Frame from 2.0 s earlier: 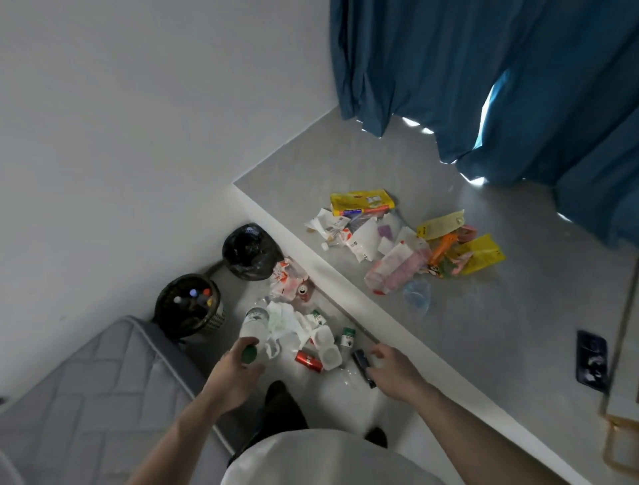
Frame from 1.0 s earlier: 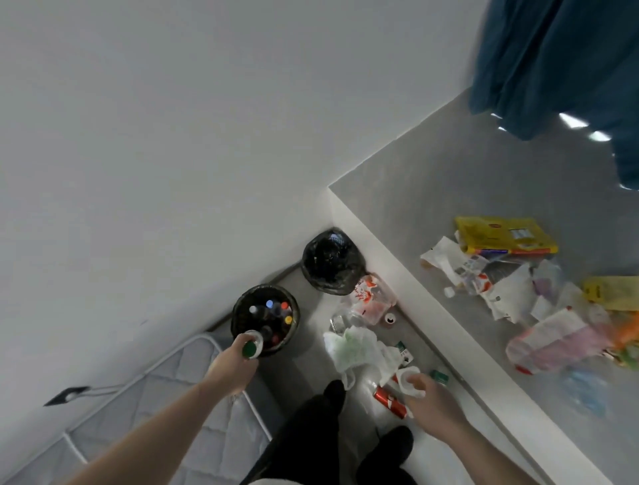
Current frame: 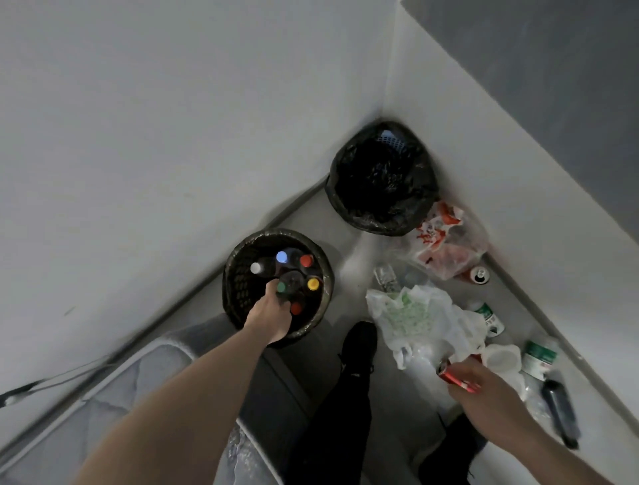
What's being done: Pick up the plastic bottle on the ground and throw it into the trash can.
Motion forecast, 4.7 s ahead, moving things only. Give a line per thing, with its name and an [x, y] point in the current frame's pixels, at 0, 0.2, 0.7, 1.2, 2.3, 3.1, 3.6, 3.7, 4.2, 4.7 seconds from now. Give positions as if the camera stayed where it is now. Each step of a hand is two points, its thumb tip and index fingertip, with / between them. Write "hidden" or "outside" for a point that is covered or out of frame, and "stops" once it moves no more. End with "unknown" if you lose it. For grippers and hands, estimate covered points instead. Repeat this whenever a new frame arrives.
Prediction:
clear water bottle with green cap: [486, 320] [486, 320] [486, 320] [486, 320] [506, 311] [528, 331] [470, 398] [438, 396] [328, 360] [242, 327]
clear water bottle with green cap: [538, 361] [538, 361] [538, 361] [538, 361] [503, 339] [526, 360] [585, 456] [556, 460] [460, 404] [397, 353]
left hand: [285, 298]/[277, 280] [306, 299]/[305, 279] [451, 356]/[456, 333] [499, 344]/[509, 328] [508, 331]/[504, 309] [537, 364]/[544, 332] [497, 469]/[495, 442] [467, 467]/[447, 437] [338, 417]/[313, 390] [243, 357]/[226, 340]
right hand: [451, 394]/[446, 375] [463, 377]/[463, 363] [543, 414]/[540, 404] [539, 413]/[548, 405] [511, 377]/[517, 378] [535, 392]/[545, 402] outside outside [488, 455]/[502, 445] [410, 388]/[419, 369]

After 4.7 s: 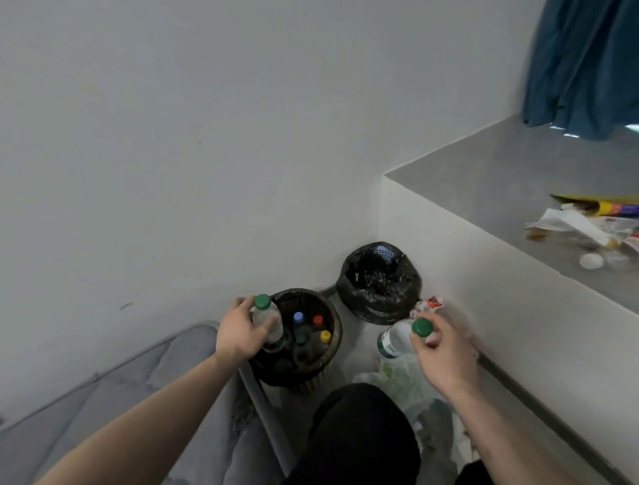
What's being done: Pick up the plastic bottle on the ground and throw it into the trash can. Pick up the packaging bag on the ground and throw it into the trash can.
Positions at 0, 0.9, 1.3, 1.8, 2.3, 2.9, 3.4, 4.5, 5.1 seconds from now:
clear water bottle with green cap: [270, 326] [277, 343] [279, 350] [294, 353] stops
clear water bottle with green cap: [400, 338] [304, 335] [311, 344] [320, 337] stops
left hand: [278, 316]/[265, 307] [264, 333]/[269, 316] [260, 326]/[271, 319] [264, 327]/[273, 320] [316, 313]/[325, 306] [477, 439]/[481, 399] outside/[515, 482] [612, 362]/[611, 348] outside
right hand: [412, 335]/[416, 317] [304, 312]/[302, 300] [318, 331]/[316, 317] [330, 336]/[336, 306] [430, 352]/[439, 322] outside outside outside outside

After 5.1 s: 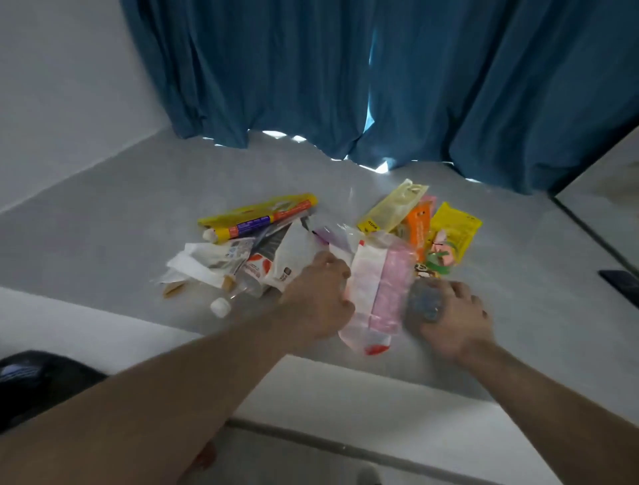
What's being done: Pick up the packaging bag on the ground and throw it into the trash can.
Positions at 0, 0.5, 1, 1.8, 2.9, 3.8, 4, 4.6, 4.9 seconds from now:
clear blue plastic packaging: [427, 302] [427, 302] [427, 302] [427, 302] [439, 302] [613, 240] hidden hidden hidden
yellow pouch with pink and green wrapper: [450, 236] [450, 236] [450, 236] [450, 236] [440, 233] [521, 173] [522, 194] [312, 227] [103, 200]
left hand: [347, 301]/[346, 274] [330, 292]/[324, 260] [319, 282]/[282, 232] [527, 171]/[481, 161] [475, 312]/[410, 282] outside/[550, 213] unknown
right hand: [409, 314]/[428, 283] [490, 300]/[505, 248] outside outside [435, 242]/[443, 250] [634, 176]/[629, 190] outside unknown

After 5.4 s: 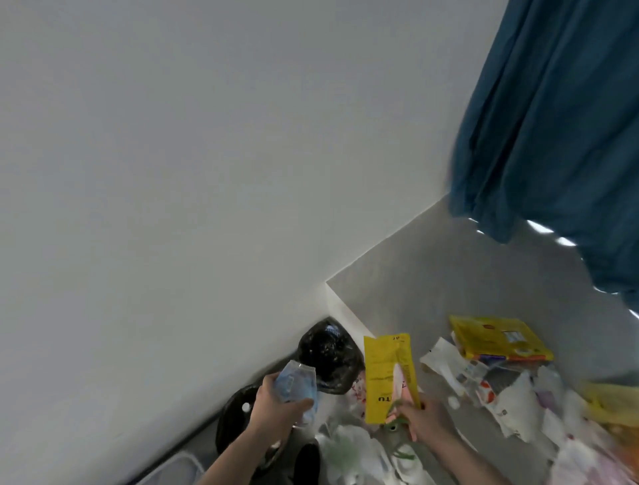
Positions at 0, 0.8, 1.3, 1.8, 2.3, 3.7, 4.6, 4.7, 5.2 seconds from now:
clear blue plastic packaging: [298, 388] [320, 345] hidden hidden hidden hidden hidden hidden hidden
yellow pouch with pink and green wrapper: [390, 378] [355, 374] [338, 363] [328, 357] stops
left hand: [310, 406]/[287, 384] [324, 353]/[312, 340] [306, 356]/[301, 343] [306, 355]/[303, 347] [353, 389]/[351, 373] outside outside outside outside
right hand: [397, 407]/[396, 411] [356, 381]/[355, 382] [338, 362]/[343, 363] [329, 361]/[340, 355] [385, 391]/[390, 376] outside outside outside outside

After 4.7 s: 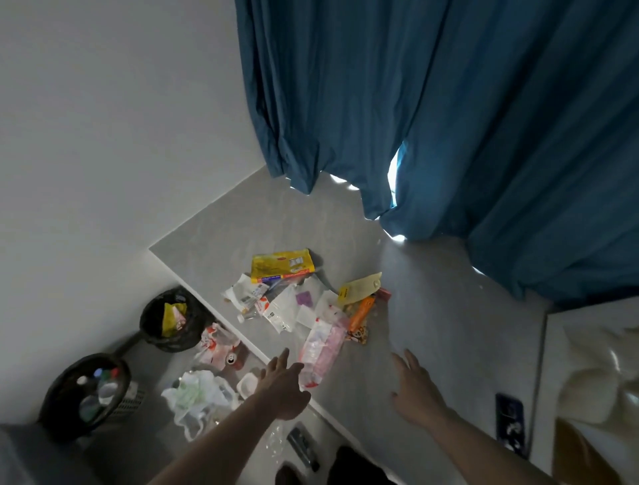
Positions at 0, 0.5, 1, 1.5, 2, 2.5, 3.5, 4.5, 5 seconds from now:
pink, white and red packaging bag: [321, 351] [321, 351] [321, 351] [321, 351] [342, 335] [353, 341] [355, 354] [276, 439] outside
bunch of orange and yellow snack wrappers: [360, 299] [360, 299] [359, 296] [378, 278] [417, 318] [391, 334] [393, 355] [345, 364] [243, 406]
left hand: [311, 390]/[307, 359] [336, 358]/[332, 336] [344, 360]/[342, 334] [340, 345]/[328, 323] [343, 325]/[336, 312] [352, 326]/[349, 321] [355, 333]/[356, 336] [260, 428]/[269, 422] outside
right hand: [392, 392]/[395, 352] [376, 320]/[371, 290] [368, 309]/[354, 292] [381, 281]/[382, 287] [422, 321]/[425, 329] [397, 340]/[402, 340] [394, 368]/[401, 358] [354, 381]/[356, 363] [254, 425]/[254, 400]

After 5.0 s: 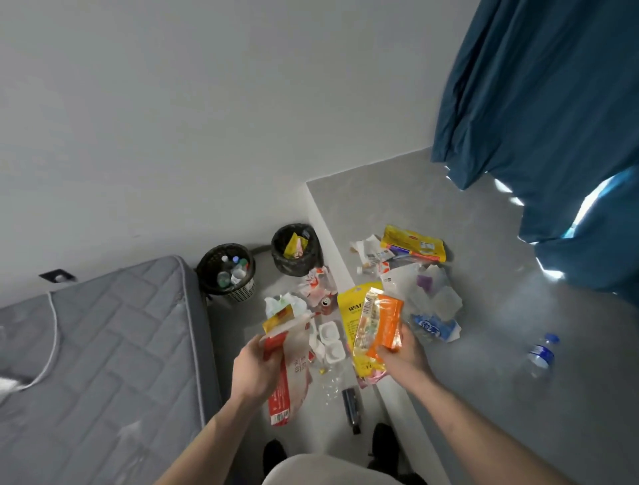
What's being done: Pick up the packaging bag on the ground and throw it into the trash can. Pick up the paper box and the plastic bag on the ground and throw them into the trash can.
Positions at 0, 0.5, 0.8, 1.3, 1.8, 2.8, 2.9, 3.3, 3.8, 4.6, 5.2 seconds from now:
pink, white and red packaging bag: [290, 368] [239, 332] [237, 285] [217, 230] [208, 201] [276, 207] [281, 214] [285, 218] [284, 207] stops
bunch of orange and yellow snack wrappers: [370, 328] [350, 311] [332, 284] [309, 243] [302, 230] [311, 226] [311, 233] [307, 247] [305, 240] [294, 241] [294, 241]
left hand: [277, 348]/[281, 349] [237, 312]/[240, 315] [235, 273]/[238, 277] [218, 227]/[222, 233] [215, 201]/[218, 204] [277, 213]/[277, 214] [281, 219]/[281, 219] [283, 227]/[282, 227] [274, 230]/[278, 227] [267, 232]/[270, 230] [254, 213]/[262, 211]
right hand: [375, 347]/[382, 329] [343, 331]/[351, 317] [323, 296]/[332, 285] [298, 248]/[308, 239] [287, 234]/[298, 224] [302, 222]/[308, 219] [304, 229]/[308, 227] [301, 243]/[307, 239] [302, 236]/[307, 231] [293, 236]/[308, 240] [278, 224]/[291, 220]

